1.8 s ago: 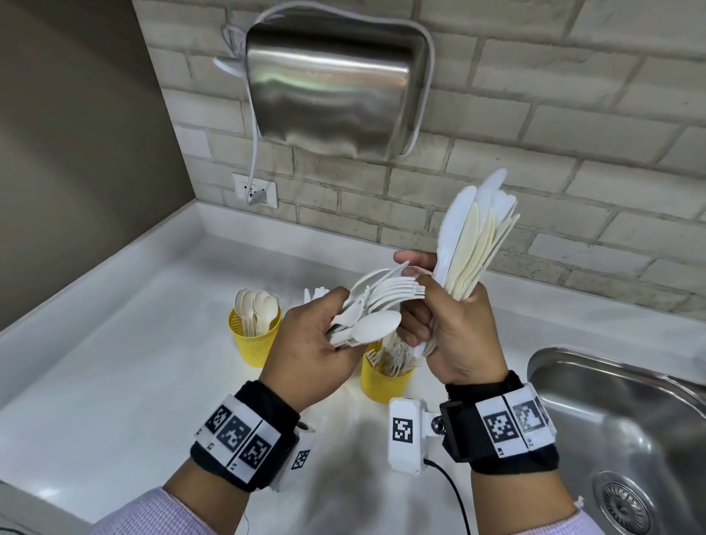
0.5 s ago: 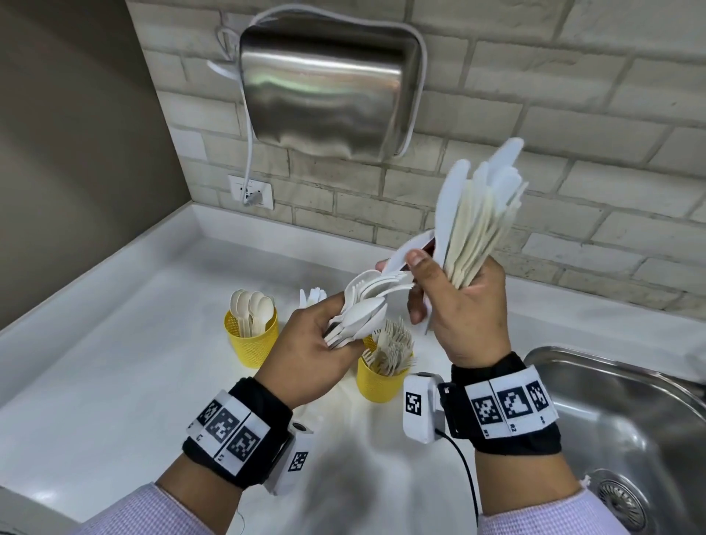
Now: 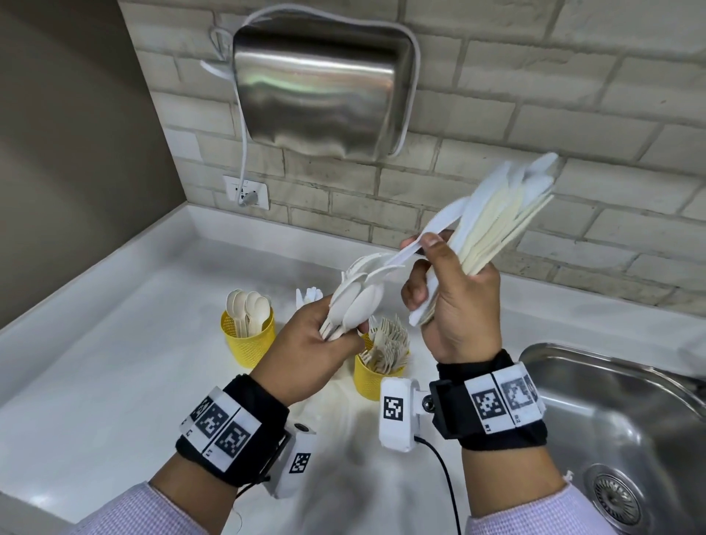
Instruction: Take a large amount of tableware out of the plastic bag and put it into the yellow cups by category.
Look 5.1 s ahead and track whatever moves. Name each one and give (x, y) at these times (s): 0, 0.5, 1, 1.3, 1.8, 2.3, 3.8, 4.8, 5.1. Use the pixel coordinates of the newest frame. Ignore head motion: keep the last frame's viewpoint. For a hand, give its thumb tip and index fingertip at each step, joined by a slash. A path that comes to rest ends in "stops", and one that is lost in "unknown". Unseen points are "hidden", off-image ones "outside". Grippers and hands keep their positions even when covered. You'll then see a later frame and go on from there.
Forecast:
bunch of white and cream plastic knives: (488, 229) (514, 271) (486, 238) (449, 241) (428, 239) (423, 233) (501, 254) (417, 200) (469, 194)
bunch of white plastic cutlery with forks: (353, 300) (338, 285) (377, 301) (336, 282) (335, 283) (334, 290) (364, 275) (371, 311) (365, 310)
left hand: (359, 339)/(361, 335) (369, 324)/(343, 334) (356, 328)/(352, 292) (368, 324)/(348, 332) (347, 342)/(351, 344) (335, 356)/(364, 333) (361, 327)/(356, 303) (363, 339)/(355, 314) (369, 330)/(362, 322)
right hand: (426, 238)/(431, 248) (487, 245)/(485, 248) (425, 252)/(426, 251) (400, 269)/(390, 260) (381, 269)/(385, 300) (376, 273)/(378, 276) (460, 239)/(451, 243) (398, 229)/(406, 222) (411, 224)/(411, 221)

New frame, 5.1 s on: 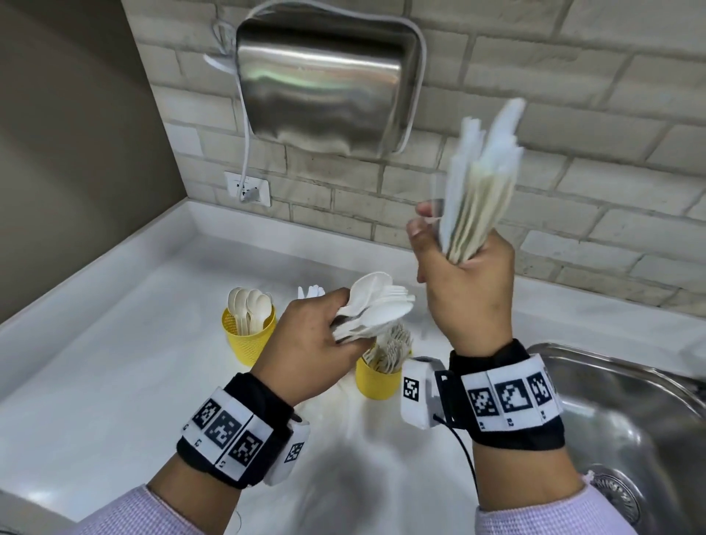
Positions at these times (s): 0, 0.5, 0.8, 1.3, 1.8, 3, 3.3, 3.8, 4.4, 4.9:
bunch of white and cream plastic knives: (478, 193) (539, 227) (409, 258) (405, 263) (461, 273) (519, 266) (510, 269) (361, 268) (300, 284) (298, 286)
bunch of white plastic cutlery with forks: (370, 309) (324, 292) (322, 295) (319, 296) (313, 291) (297, 289) (262, 278) (223, 281) (204, 303) (200, 280)
left hand: (373, 330)/(366, 321) (361, 304)/(373, 312) (364, 309)/(382, 303) (358, 308)/(375, 300) (353, 305)/(367, 302) (336, 298)/(313, 323) (314, 290)/(292, 311) (281, 295)/(256, 320) (254, 313)/(230, 337) (247, 298)/(216, 318)
right hand: (418, 222)/(418, 219) (468, 213)/(467, 224) (357, 274)/(368, 265) (360, 282)/(360, 291) (408, 258)/(409, 271) (458, 250)/(471, 277) (461, 248)/(461, 275) (324, 266)/(331, 281) (285, 285)/(292, 288) (291, 300)/(305, 294)

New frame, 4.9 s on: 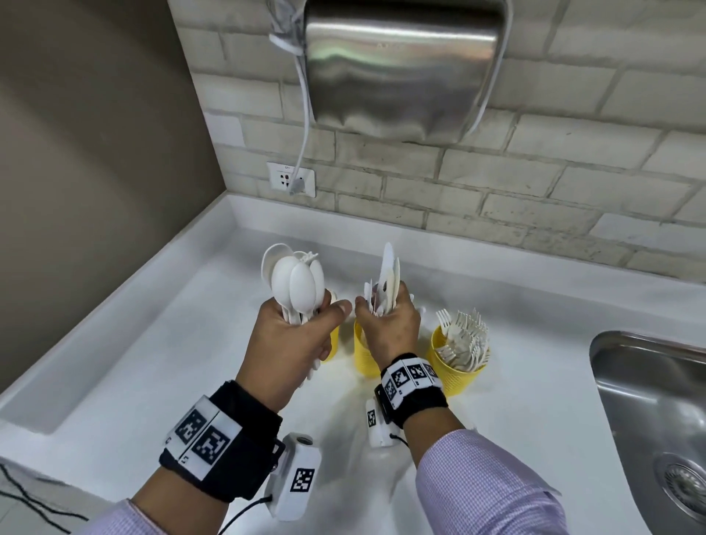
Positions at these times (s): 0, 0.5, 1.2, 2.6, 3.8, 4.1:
bunch of white and cream plastic knives: (385, 287) (377, 303) (368, 306) stops
bunch of white plastic cutlery with forks: (296, 287) (297, 288) (304, 295) (378, 331) (428, 343) (437, 355)
bunch of white plastic spoons: hidden hidden hidden hidden (514, 330) (505, 350)
left hand: (343, 304)/(318, 327) (342, 309)/(312, 327) (344, 312)/(336, 319) (419, 345)/(419, 364) (469, 384)/(451, 405) (473, 403)/(469, 440)
right hand: (361, 298)/(375, 292) (364, 290)/(382, 280) (360, 292)/(372, 263) (416, 345)/(422, 327) (488, 336)/(468, 309) (477, 365)/(456, 342)

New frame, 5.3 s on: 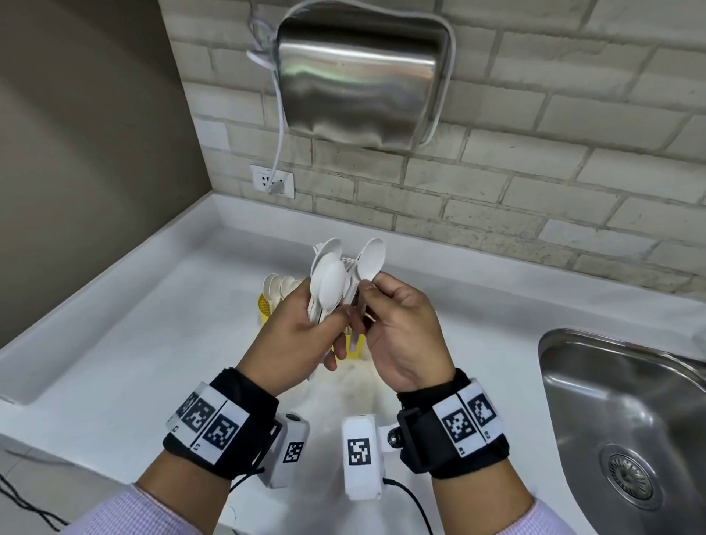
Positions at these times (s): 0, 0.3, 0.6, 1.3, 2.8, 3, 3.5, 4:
bunch of white plastic cutlery with forks: (329, 283) (332, 293) (323, 292) (298, 263) (292, 259) (292, 258) (299, 264) (298, 264)
bunch of white plastic spoons: (368, 270) (356, 274) (341, 270) (369, 250) (346, 251) (341, 252) (403, 232) (339, 246)
left hand: (344, 308)/(349, 315) (336, 312)/(338, 297) (333, 306)/(333, 287) (318, 275)/(316, 270) (308, 271)/(312, 263) (310, 269)/(312, 266) (308, 271)/(300, 280) (311, 273)/(300, 275)
right hand: (361, 283)/(350, 298) (348, 287)/(333, 287) (337, 285)/(322, 283) (373, 248)/(357, 252) (334, 253)/(315, 258) (327, 253)/(310, 264) (393, 231)/(371, 245) (307, 263)/(306, 271)

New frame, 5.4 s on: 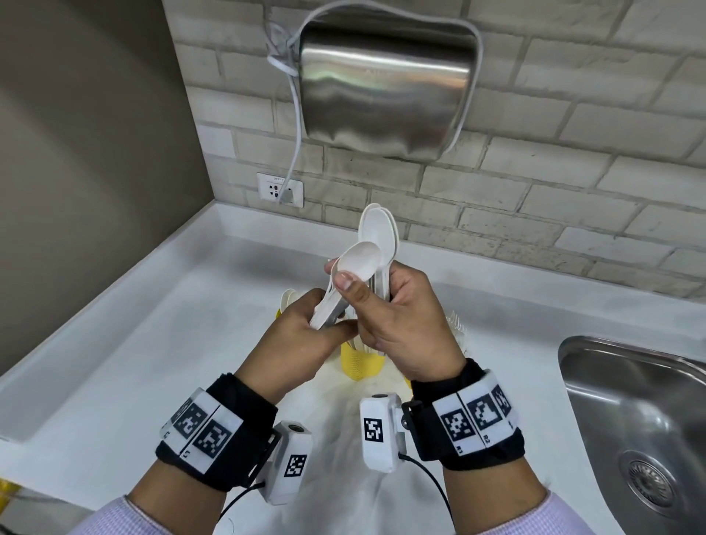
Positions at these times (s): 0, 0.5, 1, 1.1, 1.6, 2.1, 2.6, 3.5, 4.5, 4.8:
bunch of white plastic cutlery with forks: (329, 303) (328, 305) (330, 307) (334, 307) (333, 298) (336, 305) (284, 270) (308, 268) (336, 219) (313, 214)
bunch of white plastic spoons: (377, 248) (360, 257) (421, 241) (392, 253) (361, 259) (360, 269) (358, 270) (335, 280) (327, 260) (312, 256)
left hand: (351, 318)/(345, 309) (344, 327)/(342, 309) (328, 304)/(340, 318) (326, 301)/(348, 322) (341, 312)/(342, 326) (345, 322)/(350, 323) (324, 285)/(317, 289) (343, 278)/(338, 300) (345, 248)/(340, 230) (332, 249)/(329, 224)
right hand: (343, 279)/(336, 277) (334, 275)/(324, 302) (404, 248)/(391, 275) (373, 265)/(370, 285) (349, 280)/(360, 296) (340, 293)/(357, 297) (365, 287)/(344, 291) (339, 300)/(332, 329) (307, 266)/(289, 256) (298, 274)/(292, 272)

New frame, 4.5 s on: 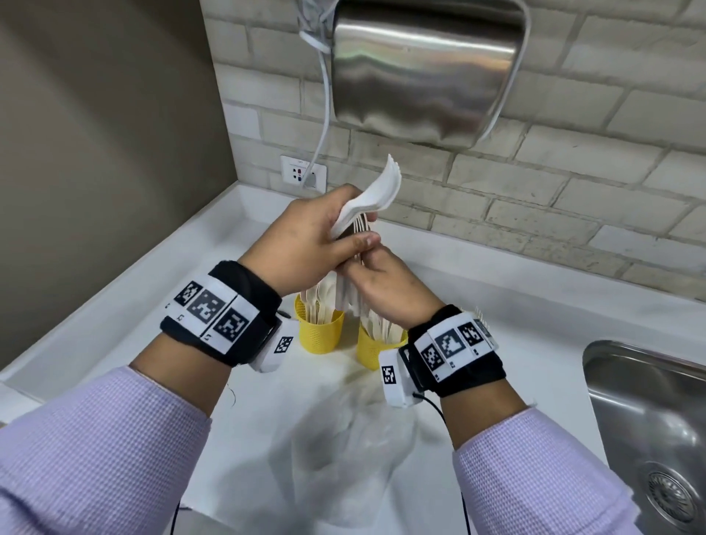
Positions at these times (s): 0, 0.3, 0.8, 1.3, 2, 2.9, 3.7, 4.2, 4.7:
bunch of white plastic cutlery with forks: (364, 205) (341, 199) (265, 255) (272, 270) (350, 283) (525, 296) (457, 343) hidden hidden
bunch of white plastic spoons: (353, 248) (337, 243) (324, 272) (310, 288) hidden (325, 297) stops
left hand: (373, 236)/(368, 218) (358, 236)/(357, 211) (285, 263)/(280, 260) (270, 291)/(282, 281) (338, 307)/(350, 323) (424, 345)/(432, 330) (438, 363)/(441, 338) (402, 351)/(408, 333) (393, 352)/(402, 338)
right hand: (332, 253)/(314, 242) (322, 260)/(315, 258) (310, 278)/(318, 291) (304, 291)/(325, 280) (355, 270)/(353, 276) (554, 267)/(552, 282) (476, 303)/(470, 299) (456, 309)/(469, 290) (447, 375)/(490, 313)

